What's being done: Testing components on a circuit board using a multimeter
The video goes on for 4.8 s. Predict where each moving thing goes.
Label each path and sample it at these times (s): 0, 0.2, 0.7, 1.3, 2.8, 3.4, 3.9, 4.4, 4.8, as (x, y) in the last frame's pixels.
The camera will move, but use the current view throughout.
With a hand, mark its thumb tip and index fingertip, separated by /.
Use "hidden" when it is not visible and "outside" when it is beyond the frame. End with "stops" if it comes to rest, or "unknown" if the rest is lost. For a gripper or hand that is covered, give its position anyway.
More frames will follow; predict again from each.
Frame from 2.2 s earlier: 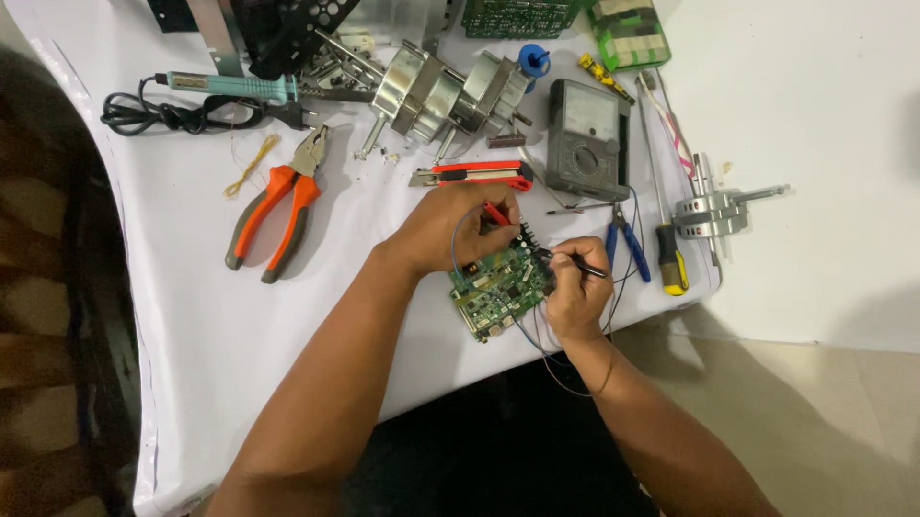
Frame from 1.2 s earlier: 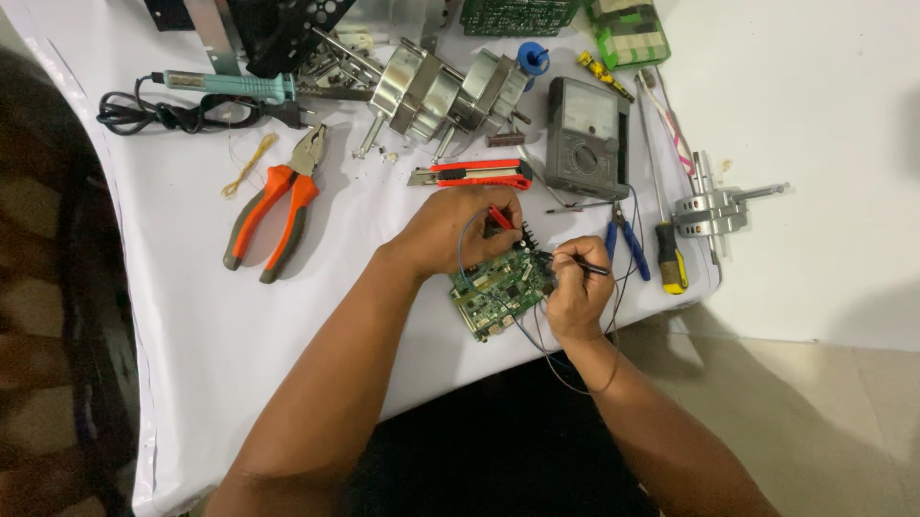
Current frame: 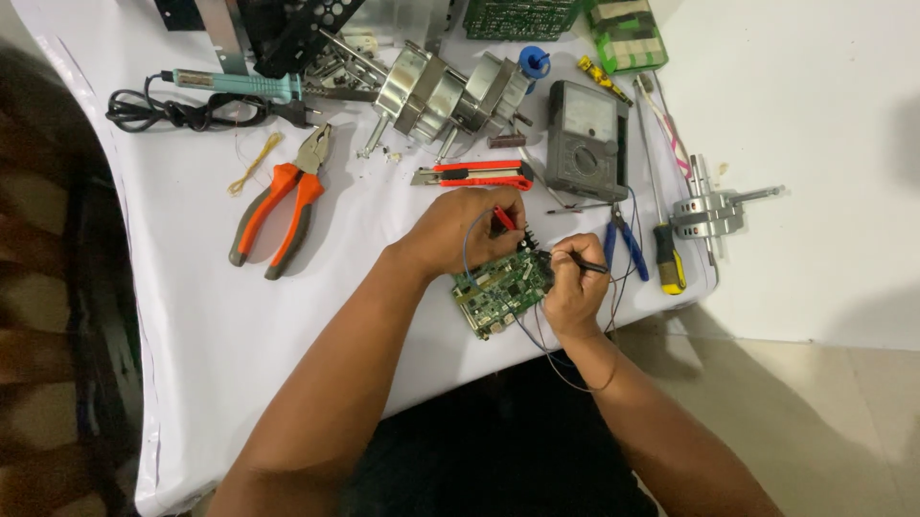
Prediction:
left hand: (522, 237)/(520, 222) (520, 238)/(518, 223) (522, 241)/(519, 224) (525, 243)/(521, 227) (512, 254)/(506, 236) (512, 255)/(504, 238) (516, 259)/(505, 238) (517, 254)/(510, 238) (519, 247)/(509, 234)
right hand: (559, 254)/(554, 259) (563, 252)/(558, 256) (561, 243)/(554, 247) (559, 243)/(553, 246) (550, 256)/(544, 262) (547, 257)/(540, 264) (547, 257)/(540, 262) (547, 257)/(540, 264) (548, 262)/(540, 271)

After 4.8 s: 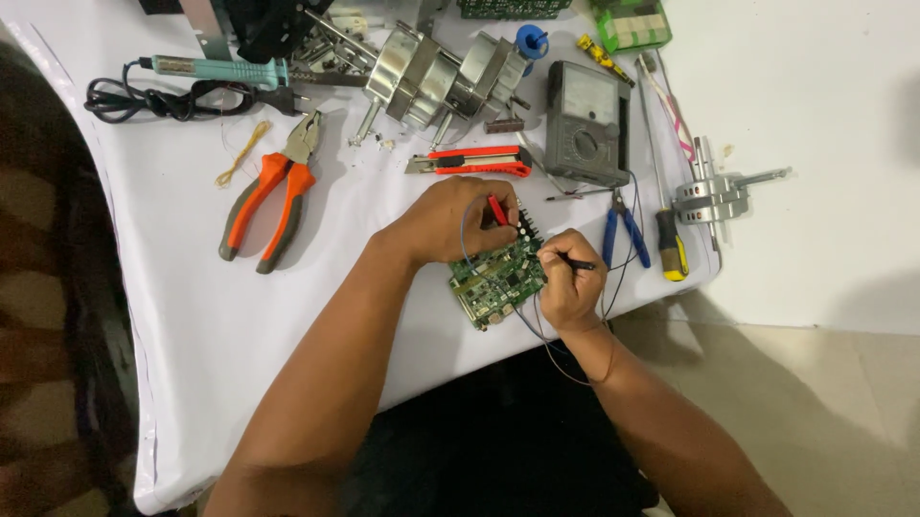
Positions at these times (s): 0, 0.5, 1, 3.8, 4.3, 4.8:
red multimeter probe: (499, 211) (498, 217) (501, 219) hidden hidden (552, 197)
black multimeter probe: (574, 263) (573, 261) (573, 258) hidden hidden (566, 223)

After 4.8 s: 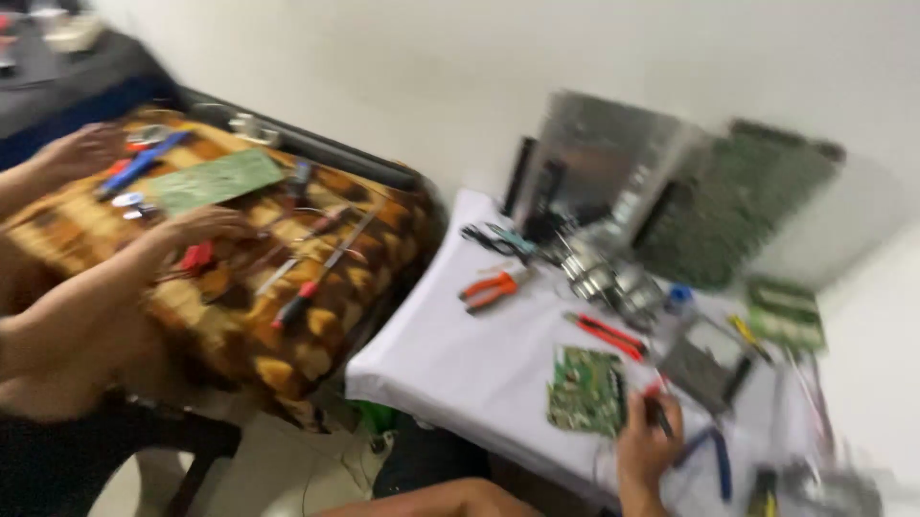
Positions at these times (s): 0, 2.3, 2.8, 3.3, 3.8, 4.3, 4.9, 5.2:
green circuit board with black connectors: (586, 391) (586, 391) (581, 385) (576, 380) (587, 393) (597, 392) (598, 387) (606, 381)
red multimeter probe: (654, 389) hidden hidden (539, 382) (529, 378) (519, 373) (531, 379) (544, 374)
black multimeter probe: (658, 416) hidden hidden hidden (634, 437) (633, 436) (617, 440) (624, 438)

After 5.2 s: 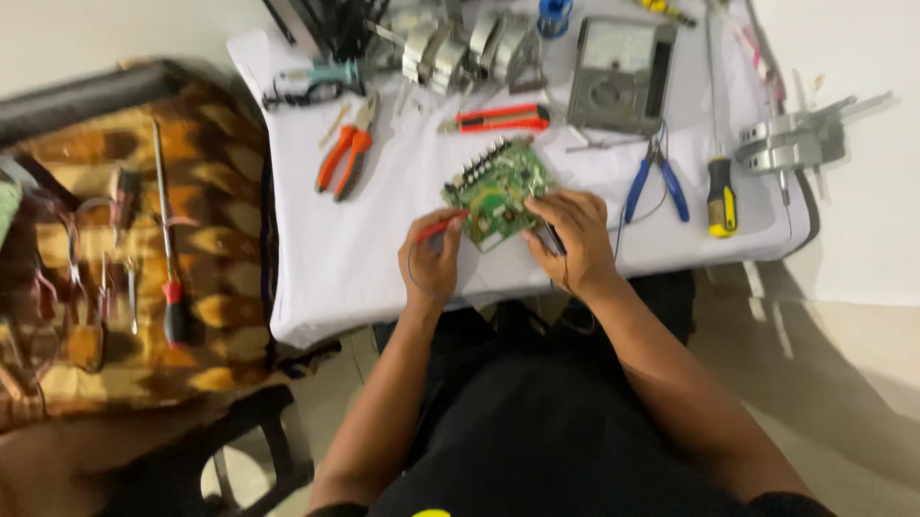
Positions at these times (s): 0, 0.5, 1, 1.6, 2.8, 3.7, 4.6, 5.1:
red multimeter probe: (438, 227) (457, 244) stops
black multimeter probe: (551, 237) (544, 262) (537, 263) stops
left hand: (457, 226)/(451, 218) (477, 240)/(472, 233) (482, 244)/(479, 238) stops
right hand: (525, 240)/(525, 209) (523, 255)/(519, 243) (520, 253)/(513, 247) (520, 251)/(514, 246) (523, 253)/(518, 248) stops

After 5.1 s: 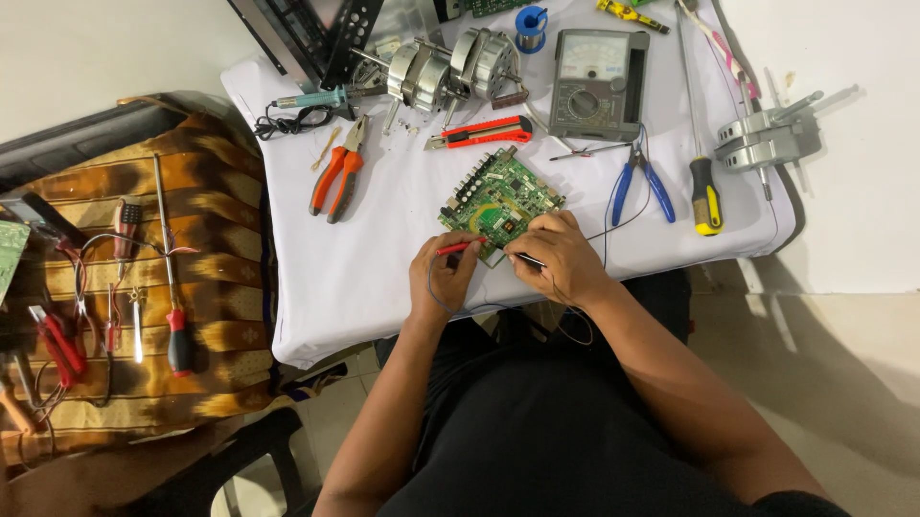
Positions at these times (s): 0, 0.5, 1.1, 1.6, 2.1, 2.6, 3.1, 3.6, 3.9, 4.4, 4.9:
black multimeter probe: (526, 260) (528, 257) (527, 258) (522, 258) (524, 260) (524, 259) (524, 259) (528, 262) (527, 263) (529, 262) (559, 226)
right hand: (511, 255)/(510, 253) (514, 252)/(509, 251) (515, 252)/(512, 251) (507, 255)/(508, 253) (507, 256)/(506, 253) (507, 256)/(504, 253) (504, 256)/(506, 252) (510, 258)/(510, 254) (508, 257)/(508, 254) (509, 258)/(508, 254) (543, 220)/(541, 211)

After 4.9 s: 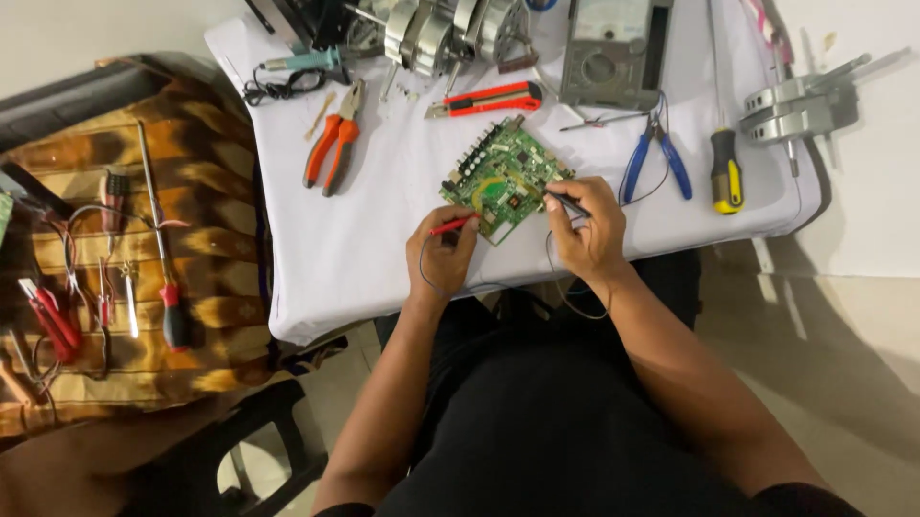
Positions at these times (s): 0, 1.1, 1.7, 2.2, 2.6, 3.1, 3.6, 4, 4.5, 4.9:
green circuit board with black connectors: (506, 180) (490, 190) (492, 200) stops
red multimeter probe: (451, 225) (432, 224) stops
left hand: (478, 222)/(470, 213) (459, 214)/(450, 212) (462, 216)/(455, 213) (463, 218)/(458, 214) (460, 225)/(456, 222) (458, 233)/(455, 229) stops

